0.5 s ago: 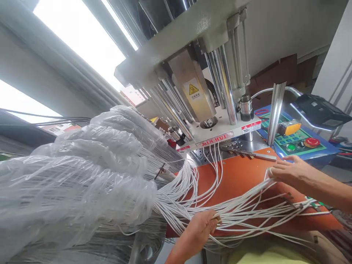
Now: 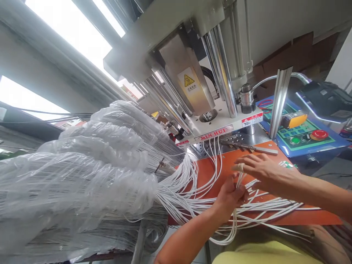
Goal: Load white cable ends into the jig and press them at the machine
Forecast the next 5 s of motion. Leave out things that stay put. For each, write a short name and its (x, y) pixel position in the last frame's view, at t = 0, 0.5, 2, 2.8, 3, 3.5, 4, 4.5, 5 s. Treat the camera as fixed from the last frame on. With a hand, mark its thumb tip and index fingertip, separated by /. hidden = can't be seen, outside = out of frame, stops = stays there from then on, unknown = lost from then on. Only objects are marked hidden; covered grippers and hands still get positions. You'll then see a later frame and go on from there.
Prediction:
metal jig bar: (249, 148) (249, 148) (249, 148) (241, 154) (239, 155) stops
bunch of white cables: (237, 198) (235, 191) (236, 194) (224, 189) (224, 193) (227, 191) (227, 192) (226, 189) (228, 185)
left hand: (250, 187)/(248, 184) (241, 174)/(248, 185) (247, 180)/(254, 193) (234, 167)/(236, 172) (237, 169)/(238, 173) (241, 168)/(241, 171) (241, 167)/(240, 170) (232, 159)/(233, 160) (229, 156)/(231, 155)
right hand: (251, 181)/(235, 174) (257, 165)/(252, 149) (254, 160)/(243, 149) unknown

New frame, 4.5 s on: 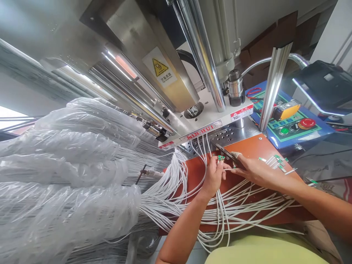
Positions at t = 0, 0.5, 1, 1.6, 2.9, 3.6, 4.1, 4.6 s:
bunch of white cables: (219, 195) (220, 191) (223, 192) (222, 192) (220, 189) (220, 190) (218, 188) (216, 187)
left hand: (223, 161)/(224, 161) (220, 158)/(222, 156) (227, 165)/(228, 165) (227, 164)/(227, 162) (221, 161)/(224, 161) (220, 159)/(221, 158) (201, 161)/(200, 158) (212, 157)/(214, 153)

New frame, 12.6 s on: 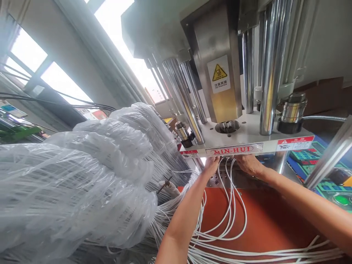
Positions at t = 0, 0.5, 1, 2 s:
left hand: (219, 155)/(222, 153) (219, 166)/(222, 159) (231, 166)/(233, 158) (233, 182)/(237, 172)

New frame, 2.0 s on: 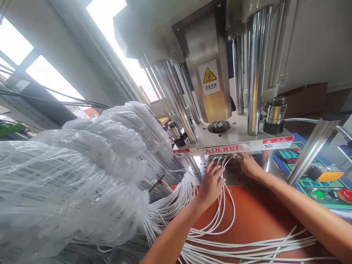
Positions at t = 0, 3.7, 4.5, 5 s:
left hand: (223, 180)/(226, 170) outside unknown
right hand: (242, 163)/(229, 155) (286, 250)/(271, 233) (259, 216)/(255, 211) unknown

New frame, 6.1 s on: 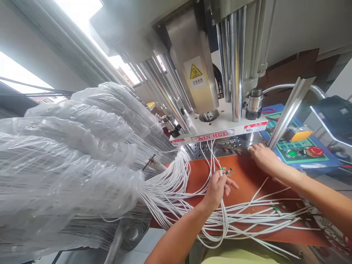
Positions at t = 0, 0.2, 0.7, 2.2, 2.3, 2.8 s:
metal jig bar: (245, 152) (243, 152) (238, 163) stops
bunch of white cables: (223, 204) (221, 202) (223, 201) (232, 202) (232, 202) (231, 199)
left hand: (227, 173)/(228, 175) (226, 170)/(227, 172) (229, 168)/(232, 170) (237, 178)/(239, 179) (238, 178)/(239, 179) (237, 176)/(237, 174)
right hand: (254, 153)/(249, 151) (256, 158)/(250, 156) (244, 175)/(245, 175) (240, 169)/(239, 173) (241, 170)/(237, 171) (237, 177)/(240, 173)

